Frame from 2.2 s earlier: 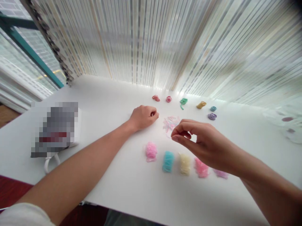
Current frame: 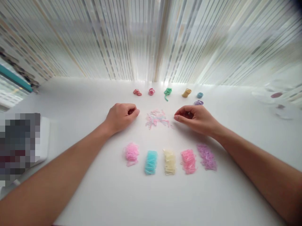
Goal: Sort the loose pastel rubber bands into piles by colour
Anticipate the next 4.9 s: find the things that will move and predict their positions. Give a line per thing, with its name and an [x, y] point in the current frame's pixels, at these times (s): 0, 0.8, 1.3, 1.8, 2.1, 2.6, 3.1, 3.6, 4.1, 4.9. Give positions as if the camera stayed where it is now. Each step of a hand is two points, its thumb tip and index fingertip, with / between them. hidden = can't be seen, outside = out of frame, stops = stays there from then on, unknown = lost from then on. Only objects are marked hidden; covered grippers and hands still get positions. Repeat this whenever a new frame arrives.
pink rubber band: [168, 126] [168, 126] [172, 126] [174, 124] [174, 125] [166, 132] [167, 134] [164, 134] [164, 134] [132, 147]
right hand: [174, 118]/[176, 119] [173, 131]/[175, 126] [173, 125]/[176, 126] [177, 126]/[179, 125] [178, 125]/[179, 123] [170, 135]/[172, 133] [172, 138]/[174, 138] [171, 135]/[172, 138] [169, 134]/[173, 139] [139, 147]/[139, 153]

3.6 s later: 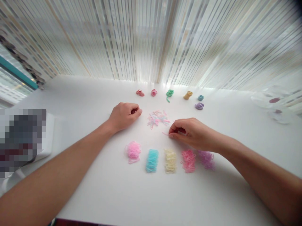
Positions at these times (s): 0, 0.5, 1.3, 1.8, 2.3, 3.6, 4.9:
pink rubber band: [165, 134] [166, 133] [133, 146] hidden hidden hidden hidden
right hand: [171, 135]/[172, 138] [170, 134]/[174, 138] [141, 145]/[141, 151] [155, 129]/[159, 134] [186, 120]/[190, 122] [183, 116]/[183, 117] [183, 121]/[180, 120]

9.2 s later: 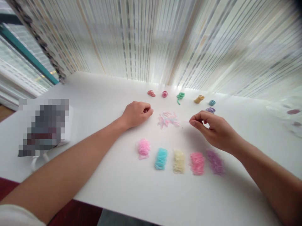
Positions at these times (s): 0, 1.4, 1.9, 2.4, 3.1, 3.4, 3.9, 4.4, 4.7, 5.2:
pink rubber band: [186, 122] [146, 142] [144, 144] hidden hidden hidden hidden hidden hidden hidden
pink rubber band: hidden hidden hidden hidden hidden [179, 124] [177, 124] [179, 122] [183, 119] [172, 135]
right hand: [191, 122]/[192, 125] [152, 140]/[150, 145] [153, 142]/[150, 147] [153, 139]/[151, 144] [197, 113]/[198, 117] [185, 125]/[186, 127] [181, 123]/[181, 125] [182, 123]/[184, 126] [185, 120]/[190, 124] [175, 136]/[183, 143]

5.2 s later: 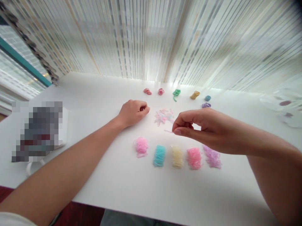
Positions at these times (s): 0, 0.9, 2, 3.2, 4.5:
pink rubber band: [168, 131] [154, 143] hidden hidden hidden
right hand: [172, 132]/[180, 139] [163, 144]/[164, 150] [156, 144]/[157, 151] [174, 122]/[174, 123] [177, 116]/[176, 119]

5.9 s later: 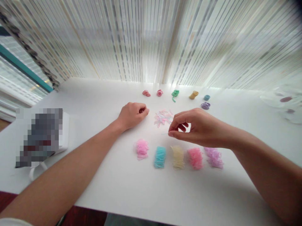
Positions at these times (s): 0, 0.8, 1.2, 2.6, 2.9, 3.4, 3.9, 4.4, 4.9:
light blue rubber band: [166, 134] [165, 145] [163, 146] [161, 153] [161, 153] [161, 153] [161, 153] hidden hidden
right hand: [171, 134]/[173, 138] [168, 141]/[171, 148] [169, 143]/[170, 149] [166, 152]/[169, 158] [168, 152]/[169, 158] [167, 151]/[169, 158] [168, 152]/[169, 158] [179, 116]/[189, 122] [181, 111]/[182, 113]

